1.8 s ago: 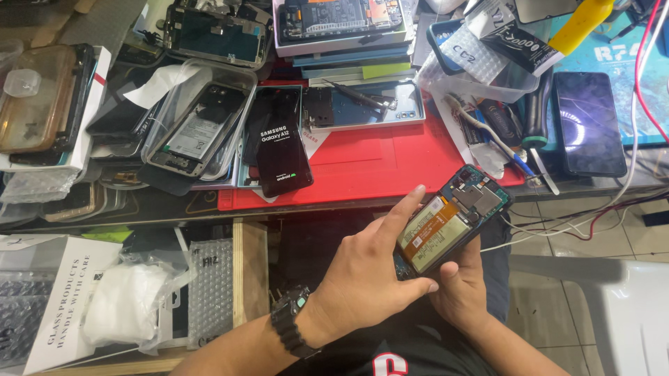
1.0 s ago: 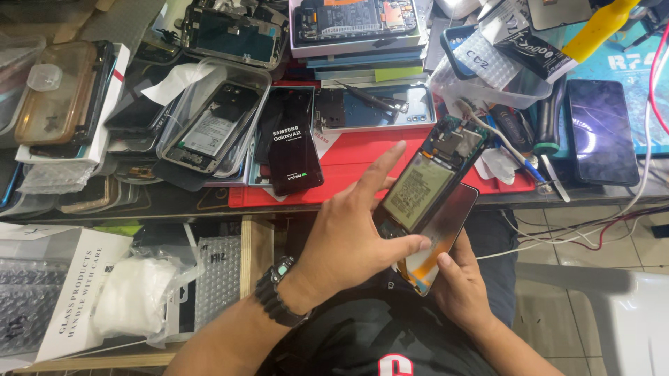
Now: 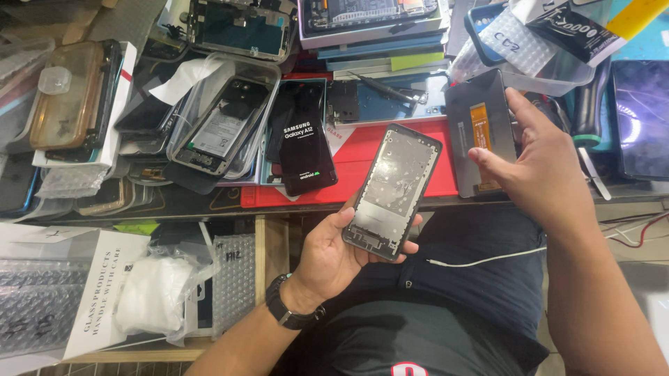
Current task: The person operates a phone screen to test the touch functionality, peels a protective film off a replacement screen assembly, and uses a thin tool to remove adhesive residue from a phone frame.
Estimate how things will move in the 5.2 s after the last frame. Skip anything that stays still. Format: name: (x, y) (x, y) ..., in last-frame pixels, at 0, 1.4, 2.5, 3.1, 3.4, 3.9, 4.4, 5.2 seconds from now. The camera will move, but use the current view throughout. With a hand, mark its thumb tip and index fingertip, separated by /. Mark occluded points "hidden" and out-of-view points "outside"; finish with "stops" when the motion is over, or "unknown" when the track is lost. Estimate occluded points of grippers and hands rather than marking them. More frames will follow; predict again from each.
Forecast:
phone frame with battery and metal midplate: (393, 191) (381, 198) (383, 196) (393, 229) (398, 236) (401, 232) (404, 230) (427, 243)
replacement screen with orange flex cable: (482, 134) (467, 139) stops
left hand: (348, 207)/(394, 184) (331, 194)/(383, 188) (319, 187)/(389, 196) (310, 187)/(387, 211) (320, 191)/(394, 218) (311, 187)/(399, 216) (307, 187)/(400, 216) (399, 255)/(407, 227)
right hand: (473, 151)/(504, 91) (381, 201)/(374, 156) (420, 319)/(403, 267) (409, 320)/(397, 271) (449, 267)/(456, 200) (452, 259)/(461, 208) (453, 258)/(462, 208) (470, 250)/(473, 236)

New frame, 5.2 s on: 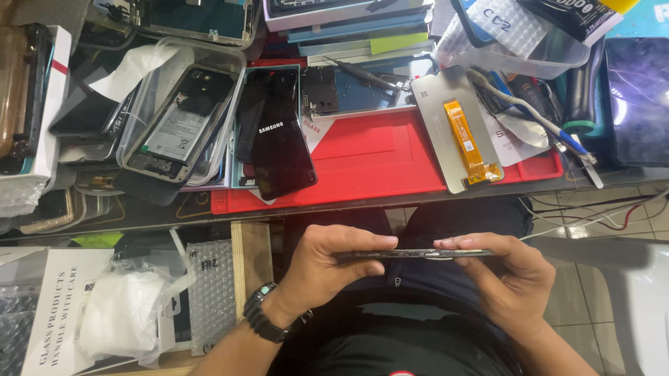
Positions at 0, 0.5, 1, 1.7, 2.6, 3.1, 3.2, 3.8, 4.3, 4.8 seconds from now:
phone frame with battery and metal midplate: (414, 254) (415, 256) (414, 253) (429, 257) (424, 252) (425, 257) (425, 257) (428, 258) (419, 256) (418, 249)
left hand: (384, 271)/(392, 240) (388, 269)/(395, 248) (388, 267)/(391, 246) (397, 281)/(401, 263) (397, 274)/(396, 251) (396, 279)/(399, 255) (397, 280)/(398, 259) (401, 278)/(400, 256) (394, 268)/(393, 239) (385, 252)/(391, 227)
right hand: (459, 256)/(463, 243) (458, 260)/(454, 237) (456, 258)/(456, 237) (463, 271)/(499, 256) (460, 264)/(498, 248) (441, 267)/(472, 247) (441, 270)/(472, 250) (444, 272)/(477, 251) (442, 261)/(468, 249) (440, 245)/(462, 237)

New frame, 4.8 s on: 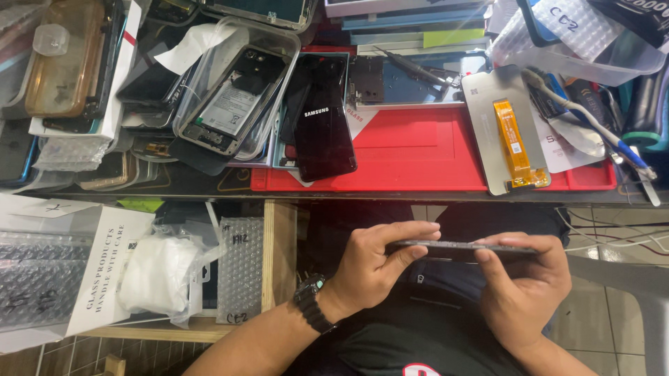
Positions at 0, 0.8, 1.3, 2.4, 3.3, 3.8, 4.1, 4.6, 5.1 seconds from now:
phone frame with battery and metal midplate: (460, 250) (457, 259) (460, 263) (456, 259) (459, 188) (457, 191) (451, 199) (427, 215) (421, 216)
small thin scraper blade: (646, 173) (646, 173) (646, 173) (646, 173) (646, 173) (646, 173) (646, 173) (646, 183) (631, 187)
left hand: (428, 248)/(436, 225) (383, 213)/(432, 217) (402, 236)/(404, 224) (396, 210)/(388, 211) (456, 227)/(490, 202) (478, 225)/(512, 204) (469, 234)/(496, 213) (433, 254)/(459, 244) (425, 246)/(449, 236)
right hand: (481, 249)/(506, 244) (522, 257)/(502, 223) (526, 264)/(508, 232) (523, 262)/(504, 230) (522, 224)/(515, 187) (537, 230)/(519, 189) (564, 227)/(569, 203) (641, 192)/(648, 193) (644, 186)/(630, 195)

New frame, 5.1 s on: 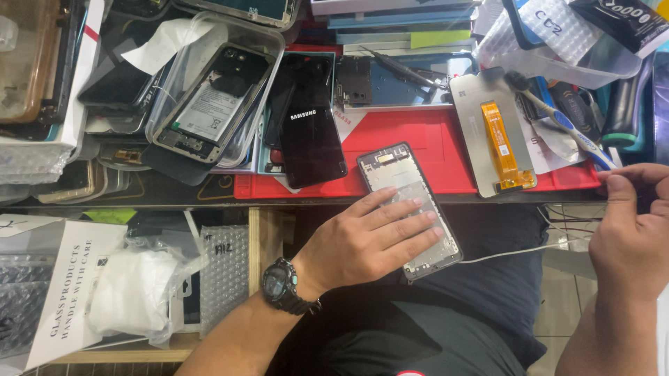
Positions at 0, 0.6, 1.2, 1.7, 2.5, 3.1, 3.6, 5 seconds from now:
small thin scraper blade: (606, 175) (514, 162) (416, 149) (418, 150) (422, 157) (421, 155) (426, 157) (427, 157)
left hand: (415, 244)/(439, 233) (408, 252)/(433, 245) (405, 253)/(432, 248) (407, 254)/(432, 249) (413, 255)/(432, 246) (413, 257)/(429, 245) (404, 253)/(425, 246) (401, 251)/(424, 245)
right hand: (622, 175)/(609, 184) (554, 196)/(556, 191) (423, 151)/(424, 143) (427, 153)/(428, 146) (440, 168)/(431, 154) (436, 161)/(431, 153) (444, 164)/(433, 155) (444, 163)/(433, 153)

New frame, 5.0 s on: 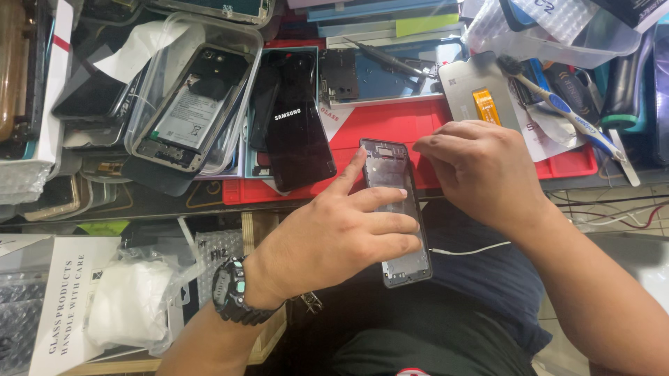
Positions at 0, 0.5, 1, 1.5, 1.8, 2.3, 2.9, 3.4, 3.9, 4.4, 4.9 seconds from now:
small thin scraper blade: (412, 149) (413, 148) (413, 148) (412, 152) (412, 155) (413, 165) (415, 162) (410, 155) (415, 177) stops
right hand: (432, 155)/(420, 145) (432, 156)/(421, 146) (432, 158)/(422, 145) (432, 164)/(420, 150) (436, 167)/(420, 152) (440, 181)/(422, 164) (439, 169)/(424, 162) (436, 167)/(418, 154) (440, 179)/(427, 173) stops

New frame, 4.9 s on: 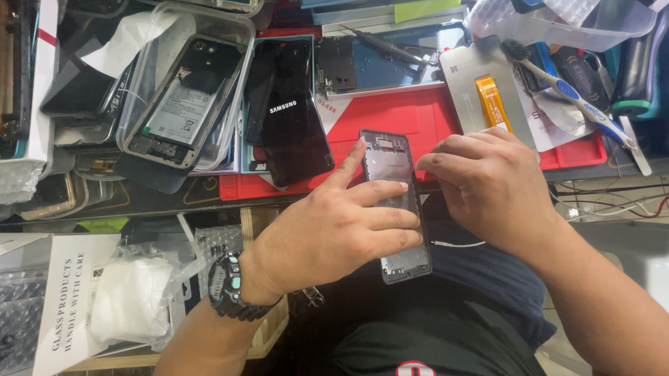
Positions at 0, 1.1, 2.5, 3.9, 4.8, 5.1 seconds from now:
small thin scraper blade: (415, 167) (420, 180) (416, 179) (419, 185) (426, 195) (421, 186)
left hand: (389, 248)/(414, 238) (396, 252)/(418, 241) (395, 253)/(411, 247) (400, 253)/(420, 243) stops
right hand: (441, 172)/(425, 164) (446, 191)/(428, 182) (444, 193)/(426, 174) (444, 202)/(428, 183) (450, 203)/(435, 192) (445, 195)/(429, 183)

